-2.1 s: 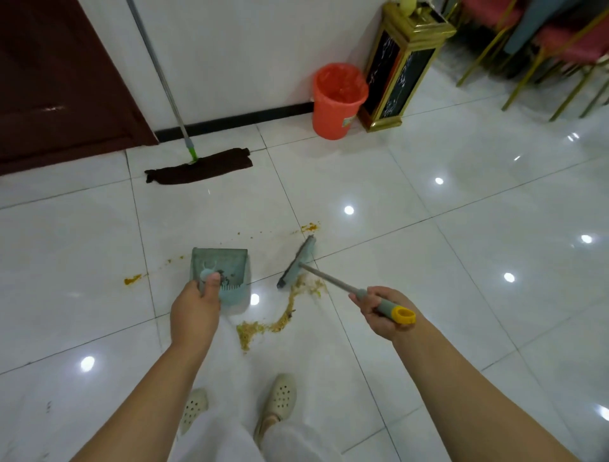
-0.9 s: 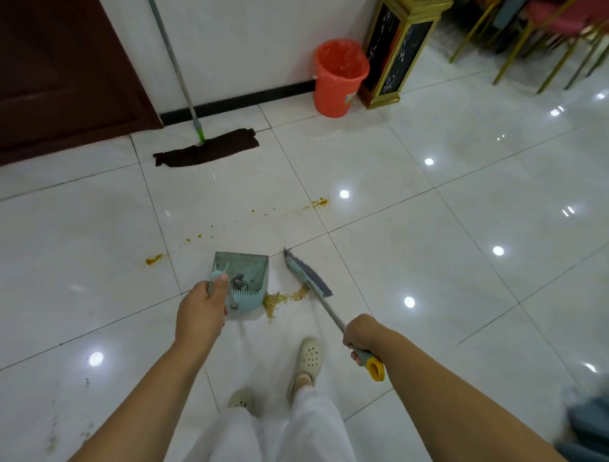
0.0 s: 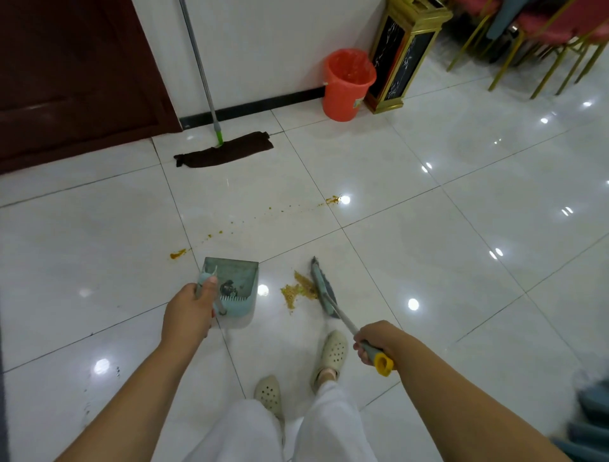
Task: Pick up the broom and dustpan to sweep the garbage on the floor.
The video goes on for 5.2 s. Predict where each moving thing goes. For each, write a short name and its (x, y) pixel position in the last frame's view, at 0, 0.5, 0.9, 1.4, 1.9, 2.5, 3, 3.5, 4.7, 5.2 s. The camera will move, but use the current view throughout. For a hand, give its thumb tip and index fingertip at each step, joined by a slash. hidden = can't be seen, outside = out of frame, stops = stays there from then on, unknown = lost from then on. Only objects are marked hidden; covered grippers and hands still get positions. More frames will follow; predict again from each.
grey-green broom with yellow handle tip: (339, 312) (334, 303) (325, 298) (378, 316) (416, 330) (373, 344) (418, 363) (342, 332) (279, 349) (319, 375)
grey-green long-handled dustpan: (229, 286) (237, 288) (251, 300) (289, 315) (301, 316) (266, 341) (276, 345) (257, 349) (220, 373) (245, 398)
pile of yellow food scraps: (299, 290) (292, 289) (295, 294) (297, 300) (297, 300) (297, 300) (297, 300) (297, 300) (254, 333) (257, 344)
left hand: (210, 275)/(210, 303) (219, 275)/(218, 302) (230, 289)/(230, 315) (275, 302)/(273, 327) (279, 306)/(276, 332) (250, 321)/(244, 348) (251, 336)/(243, 359) (232, 346)/(220, 370) (202, 369)/(187, 392) (215, 398)/(203, 425)
right hand: (357, 344)/(356, 348) (352, 337)/(352, 338) (346, 327)/(346, 330) (409, 352)/(403, 350) (431, 359)/(436, 363) (383, 381)/(383, 388) (421, 380)/(421, 379) (332, 357)/(332, 359) (303, 384)/(308, 381) (351, 413)/(356, 401)

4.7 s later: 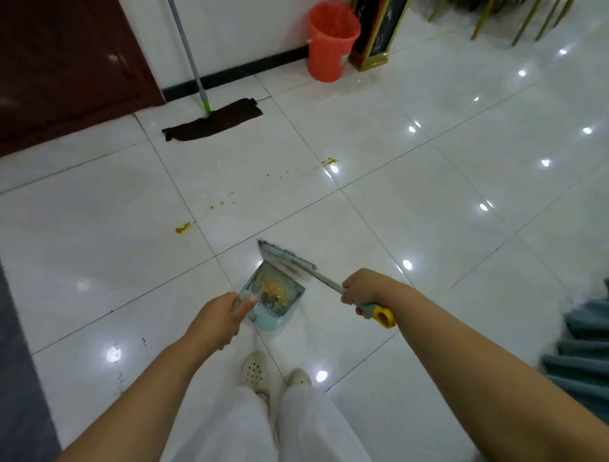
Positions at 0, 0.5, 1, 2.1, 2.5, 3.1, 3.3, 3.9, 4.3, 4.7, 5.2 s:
grey-green broom with yellow handle tip: (317, 275) (353, 298) (383, 295) (327, 341) (298, 364) (261, 420) (255, 429) (224, 444) (228, 447) (257, 394) outside
grey-green long-handled dustpan: (269, 297) (295, 316) (310, 331) (253, 371) (229, 393) (176, 451) (165, 461) outside outside outside outside
pile of yellow food scraps: (273, 290) (277, 299) (281, 305) (259, 321) (258, 325) (239, 347) (235, 348) (217, 357) (216, 359) (207, 381) (215, 389)
left hand: (253, 294)/(242, 316) (269, 317)/(262, 340) (282, 320)/(271, 343) (230, 363)/(215, 388) (209, 382)/(191, 409) (162, 428)/(142, 457) (150, 442)/outside outside outside outside outside
right hand: (344, 300)/(347, 301) (387, 324)/(388, 316) (414, 320)/(412, 319) (354, 362)/(356, 366) (345, 401)/(343, 387) (300, 446)/(303, 437) (305, 457)/(303, 452) outside/(261, 458) outside (286, 413)/(292, 411) outside/(312, 457)

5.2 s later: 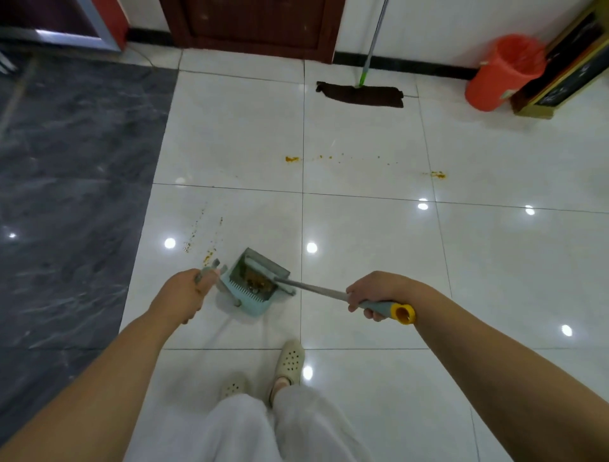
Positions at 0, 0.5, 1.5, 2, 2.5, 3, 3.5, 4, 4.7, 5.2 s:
grey-green broom with yellow handle tip: (319, 290) (302, 274) (261, 312) (241, 351) (272, 359) (402, 311) (524, 230) (575, 139) outside outside
grey-green long-handled dustpan: (251, 284) (216, 305) (168, 347) (158, 363) (179, 370) (319, 289) (443, 211) (511, 109) outside outside
pile of yellow food scraps: (256, 279) (226, 295) (186, 328) (180, 341) (203, 341) (317, 272) (419, 213) (481, 128) (573, 70) outside
left hand: (211, 272)/(203, 293) (180, 295)/(168, 321) (138, 334)/(124, 361) (122, 346)/(118, 380) (161, 341)/(155, 379) (300, 266)/(281, 292) (432, 173)/(407, 202) (505, 72)/(479, 99) outside/(585, 48) outside
right hand: (350, 300)/(349, 304) (324, 291)/(327, 294) (285, 327)/(290, 331) (270, 364)/(274, 364) (297, 380)/(295, 388) (424, 330)/(421, 341) (545, 243)/(539, 252) (598, 153)/(592, 157) outside outside

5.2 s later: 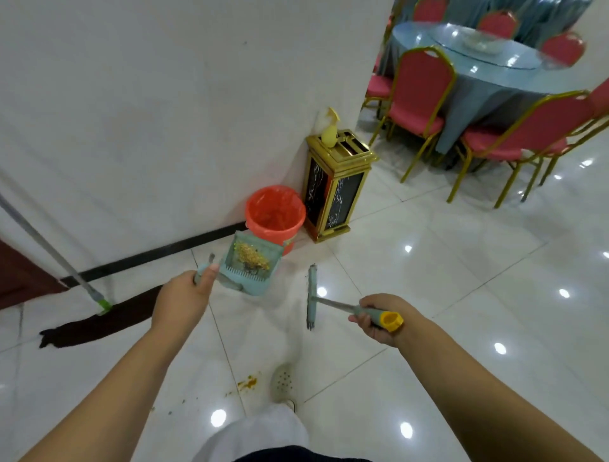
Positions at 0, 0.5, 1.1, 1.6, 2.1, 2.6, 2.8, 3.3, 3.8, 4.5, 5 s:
grey-green broom with yellow handle tip: (338, 305) (339, 226) (356, 215) (363, 207) (368, 209) (366, 205) (362, 203) (352, 197) (349, 190) (327, 218) (304, 219)
grey-green long-handled dustpan: (247, 265) (275, 160) (293, 162) (297, 167) (301, 161) (301, 161) (299, 155) (298, 168) (292, 167) (287, 211) (268, 240)
pile of yellow food scraps: (250, 255) (278, 153) (299, 162) (277, 227) stops
left hand: (213, 259)/(205, 293) (270, 188)/(252, 200) (303, 208)/(291, 206) (309, 240)/(301, 235) (306, 242)/(300, 235) (304, 239)/(298, 235) (303, 238)/(296, 234) (314, 223)/(301, 220) (295, 166)/(277, 183) (268, 201)/(267, 232) (258, 231)/(263, 255)
right hand: (362, 307)/(360, 311) (357, 227)/(355, 231) (371, 214)/(370, 218) (379, 202)/(376, 208) (385, 204)/(382, 211) (383, 200)/(380, 207) (378, 198)/(374, 205) (367, 192)/(366, 194) (362, 164)/(348, 166) (335, 179)/(320, 184) (313, 193)/(305, 195)

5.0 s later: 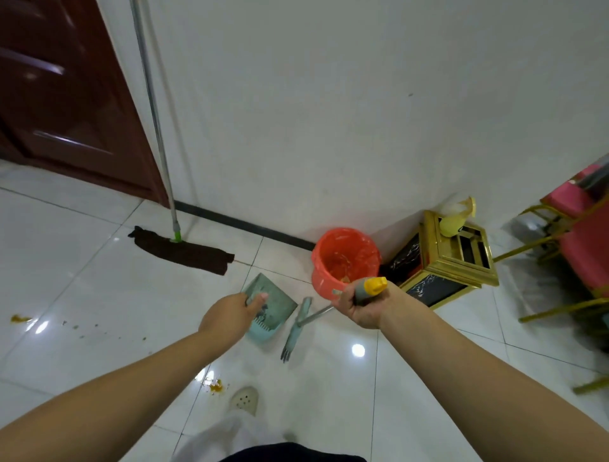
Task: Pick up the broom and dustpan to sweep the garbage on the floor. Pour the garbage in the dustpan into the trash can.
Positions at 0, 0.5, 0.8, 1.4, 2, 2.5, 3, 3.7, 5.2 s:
grey-green broom with yellow handle tip: (319, 313) (308, 284) (306, 282) (320, 302) (322, 316) (311, 291) (327, 276) (383, 302) (284, 299)
grey-green long-handled dustpan: (266, 307) (278, 302) (282, 289) (294, 287) (296, 296) (291, 290) (299, 286) (356, 308) (256, 283)
left hand: (264, 291)/(250, 318) (278, 292)/(279, 314) (295, 292)/(299, 309) (322, 303)/(318, 316) (319, 323)/(315, 328) (301, 305)/(308, 319) (317, 297)/(325, 304) (379, 324)/(381, 327) (156, 224)/(162, 223)
right hand: (350, 292)/(339, 288) (333, 272)/(330, 279) (327, 268)/(324, 275) (329, 286)/(326, 291) (330, 301)/(327, 304) (321, 274)/(320, 273) (338, 247)/(334, 254) (403, 281)/(400, 288) (220, 185)/(220, 192)

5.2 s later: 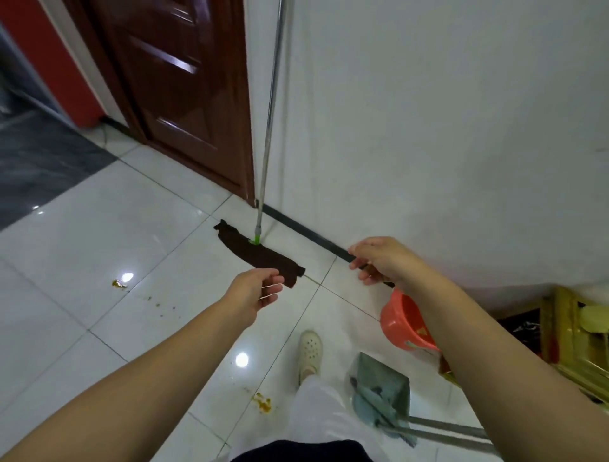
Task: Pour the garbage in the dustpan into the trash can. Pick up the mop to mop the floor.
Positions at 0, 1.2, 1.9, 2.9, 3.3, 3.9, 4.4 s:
brown flat mop with green grip: (265, 176) (265, 176) (269, 63) (242, 16) (208, 45) (237, 131) (258, 134)
left hand: (272, 274)/(278, 275) (240, 118)/(245, 113) (260, 124)/(264, 118) (240, 75)/(243, 75) (206, 96)/(207, 102) (232, 149)/(236, 150) (249, 153)/(249, 152)
right hand: (352, 250)/(348, 255) (280, 68)/(283, 69) (257, 43)/(266, 63) outside outside/(208, 5) (248, 130)/(240, 128) (268, 108)/(260, 135)

